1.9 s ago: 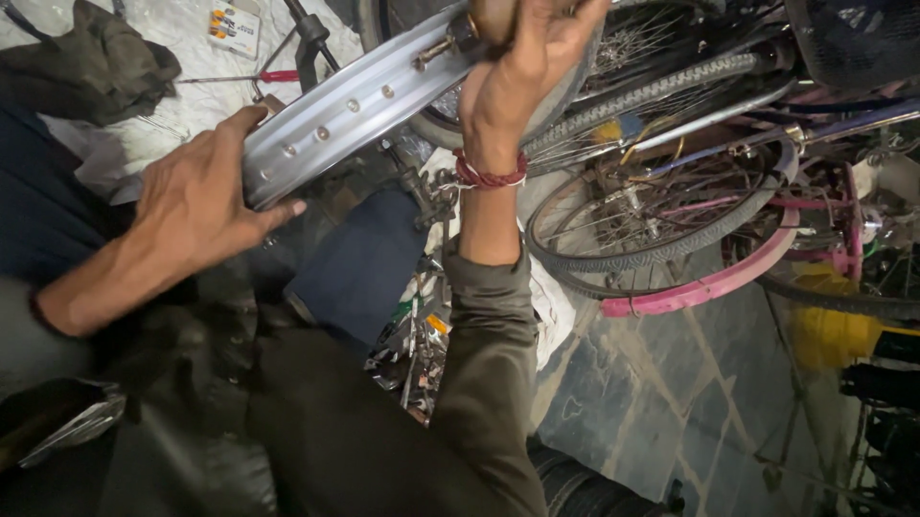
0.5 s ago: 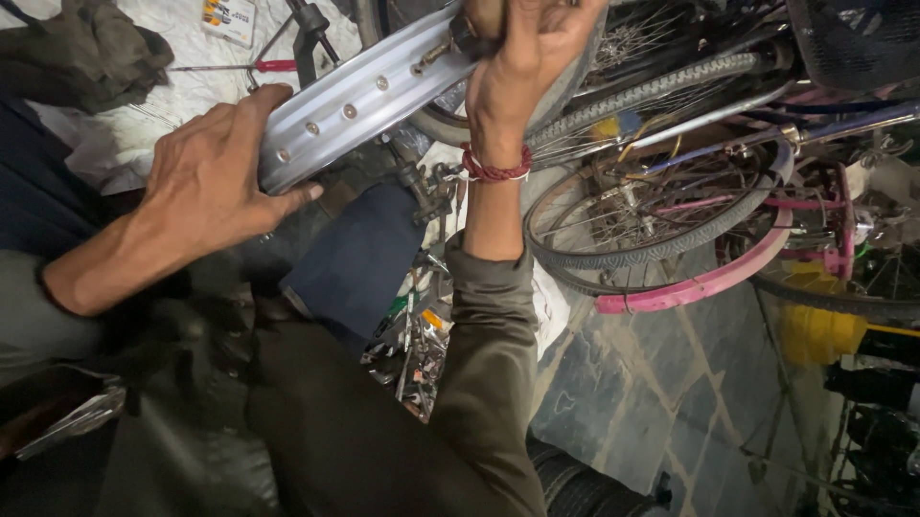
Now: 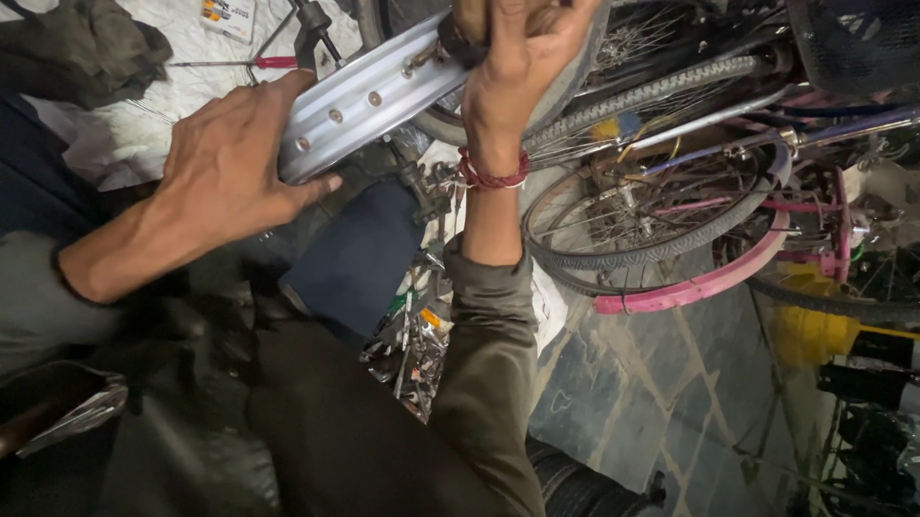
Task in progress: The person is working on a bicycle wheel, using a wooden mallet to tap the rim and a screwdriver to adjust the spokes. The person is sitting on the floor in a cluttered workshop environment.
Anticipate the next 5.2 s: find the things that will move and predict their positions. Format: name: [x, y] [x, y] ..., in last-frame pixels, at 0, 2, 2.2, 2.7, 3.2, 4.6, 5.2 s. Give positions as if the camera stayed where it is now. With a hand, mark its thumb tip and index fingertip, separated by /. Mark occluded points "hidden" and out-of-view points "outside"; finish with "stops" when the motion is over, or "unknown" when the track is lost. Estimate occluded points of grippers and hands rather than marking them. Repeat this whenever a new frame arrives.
screwdriver with thick wooden handle: [469, 24] [490, 19] [488, 20] [491, 21] [477, 30] [486, 22] [476, 28]
left hand: [328, 184]/[301, 71] [303, 188]/[275, 83] [304, 189]/[275, 85] [305, 189]/[280, 86] [313, 188]/[291, 83] [283, 211]/[246, 99] [305, 200]/[277, 88]
right hand: outside outside outside outside [528, 4]/outside outside outside

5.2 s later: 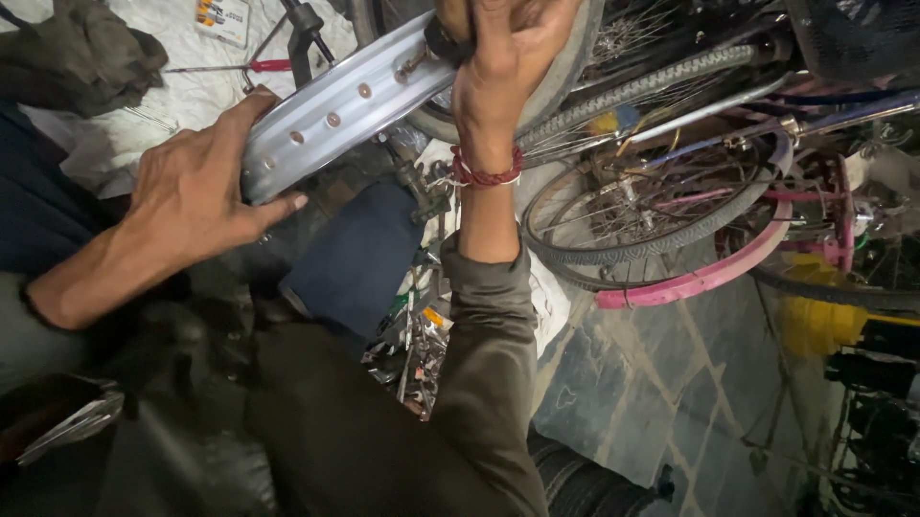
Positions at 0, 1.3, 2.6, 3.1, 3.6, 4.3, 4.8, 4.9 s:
screwdriver with thick wooden handle: [453, 24] [418, 37] [463, 31] [470, 0] [465, 2] [457, 17] stops
left hand: [295, 204]/[261, 95] [300, 202]/[265, 98] [279, 207]/[248, 112] [277, 189]/[246, 82] [284, 189]/[261, 89] [297, 195]/[261, 102] stops
right hand: outside [452, 2]/outside outside outside outside outside outside outside

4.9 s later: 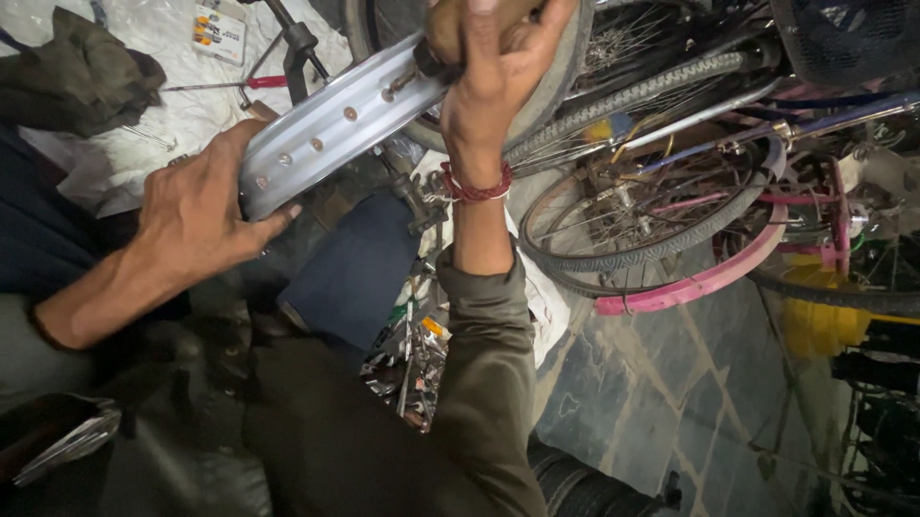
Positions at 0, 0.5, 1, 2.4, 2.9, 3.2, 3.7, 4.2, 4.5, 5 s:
silver bicycle wheel rim with spokes: [342, 126] [342, 124] [342, 126] [346, 135] [345, 132] [343, 133] [323, 171] [304, 139] [301, 140] [320, 149]
screwdriver with thick wooden handle: [444, 34] [435, 33] [450, 36] [492, 17] [524, 22] [526, 23] [521, 71] [533, 44] [530, 39] [534, 48]
left hand: [293, 210]/[253, 119] [296, 207]/[259, 117] [294, 211]/[258, 122] [293, 216]/[262, 115] [295, 218]/[248, 123] [297, 219]/[248, 126] [281, 201]/[230, 104] [264, 214]/[219, 134] [258, 220]/[213, 135] [275, 228]/[227, 135]
right hand: [484, 3]/outside [476, 3]/outside [483, 7]/outside outside [512, 15]/outside [516, 18]/outside [519, 44]/outside [517, 52]/outside [516, 51]/outside [524, 50]/[578, 8]

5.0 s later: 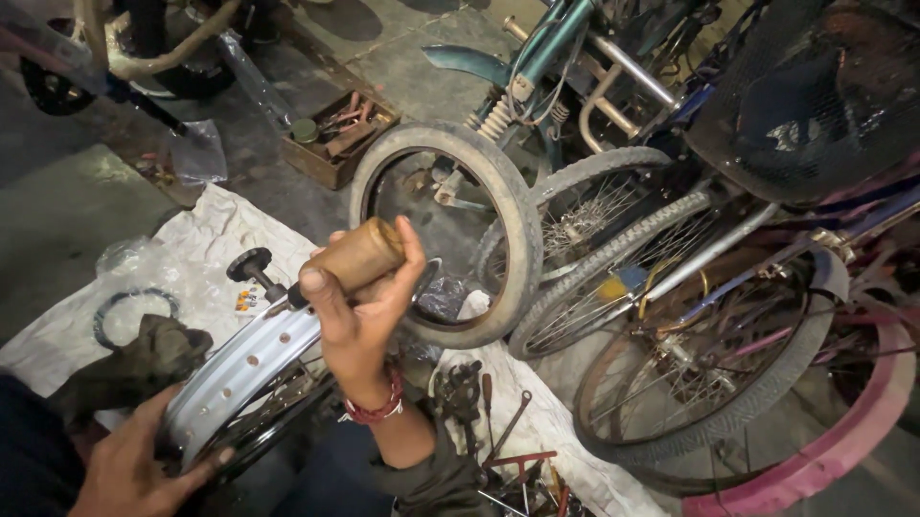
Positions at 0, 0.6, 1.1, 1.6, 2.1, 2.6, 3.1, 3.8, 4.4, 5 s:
silver bicycle wheel rim with spokes: [270, 371] [270, 359] [262, 354] [269, 358] [269, 355] [266, 350] [265, 349] [266, 364] stops
screwdriver with thick wooden handle: [345, 264] [352, 263] [350, 262] [353, 263] [352, 261] [347, 254] [336, 247] [355, 256] [310, 282] [300, 283]
left hand: [222, 457]/[180, 380] [219, 458]/[177, 378] [219, 469]/[170, 384] [228, 464]/[179, 380] [232, 464]/[181, 377] [226, 456]/[176, 371] [225, 460]/[178, 378] [218, 482]/[184, 381] [229, 465]/[198, 379] [224, 466]/[194, 377]
right hand: [310, 275]/[398, 219] [327, 264]/[411, 218] [326, 264]/[403, 217] [335, 264]/[408, 219] [333, 263]/[404, 218] [330, 255]/[402, 210] [322, 243]/[391, 202] [361, 245]/[405, 208] [310, 266]/[371, 211] [298, 265]/[352, 215]

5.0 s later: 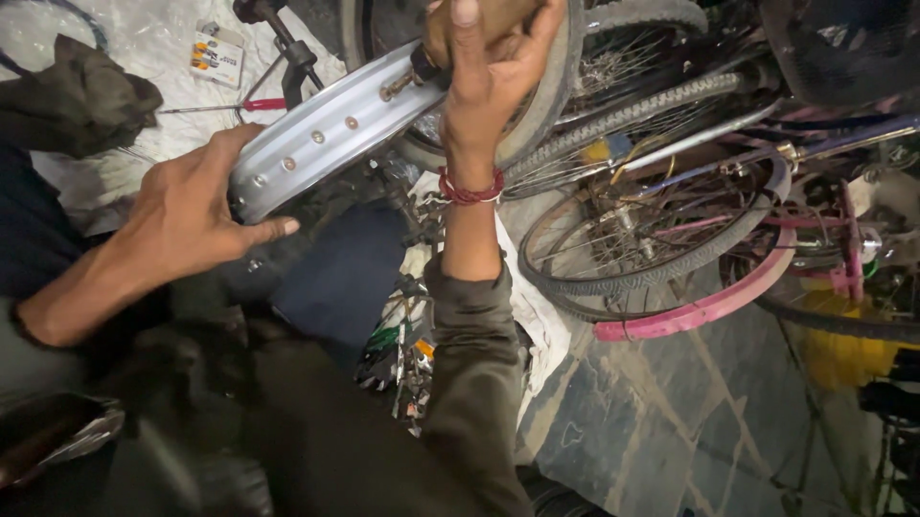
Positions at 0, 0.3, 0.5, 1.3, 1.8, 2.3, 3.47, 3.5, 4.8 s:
silver bicycle wheel rim with spokes: [338, 134] [336, 132] [336, 129] [349, 129] stops
screwdriver with thick wooden handle: [443, 37] [445, 35] [457, 31] [453, 53] [467, 42] [493, 36] [506, 23] [499, 25] [449, 38]
left hand: [289, 232]/[257, 126] [286, 230]/[253, 120] [287, 230]/[253, 121] [296, 230]/[270, 123] [298, 230]/[268, 117] [293, 233]/[261, 127] [297, 231]/[266, 121] [298, 229]/[267, 119] [307, 222]/[277, 107]
right hand: [464, 9]/outside [469, 9]/outside [493, 10]/outside [488, 22]/[516, 20] [500, 21]/outside [526, 13]/outside [541, 6]/outside [535, 7]/outside [460, 18]/outside

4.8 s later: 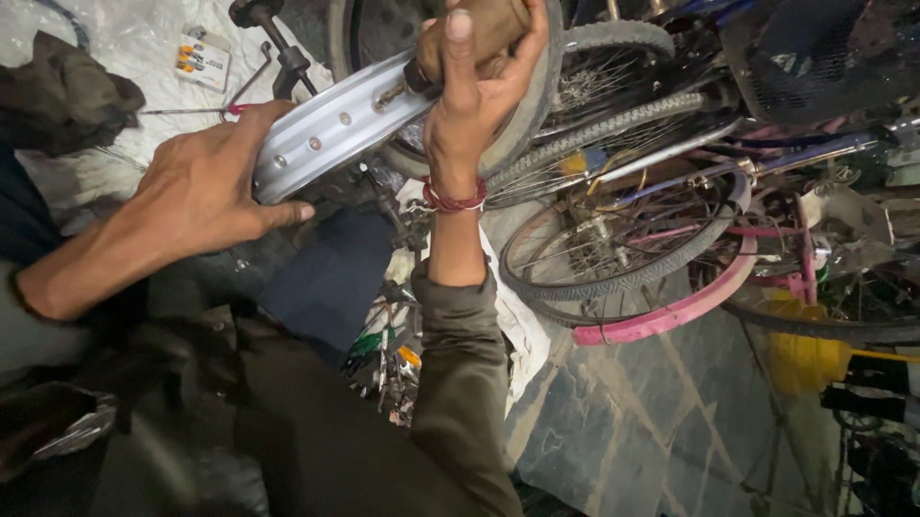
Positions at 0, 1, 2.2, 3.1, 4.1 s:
screwdriver with thick wooden handle: [448, 46] [431, 58] [427, 63] [421, 68] [451, 55]
left hand: [300, 216]/[276, 102] [312, 212]/[290, 97] [317, 213]/[297, 96] [353, 188]/[343, 70] [282, 225]/[256, 126]
right hand: [461, 27]/outside [455, 35]/[520, 1] [456, 45]/[512, 14] [441, 45]/outside [474, 33]/outside

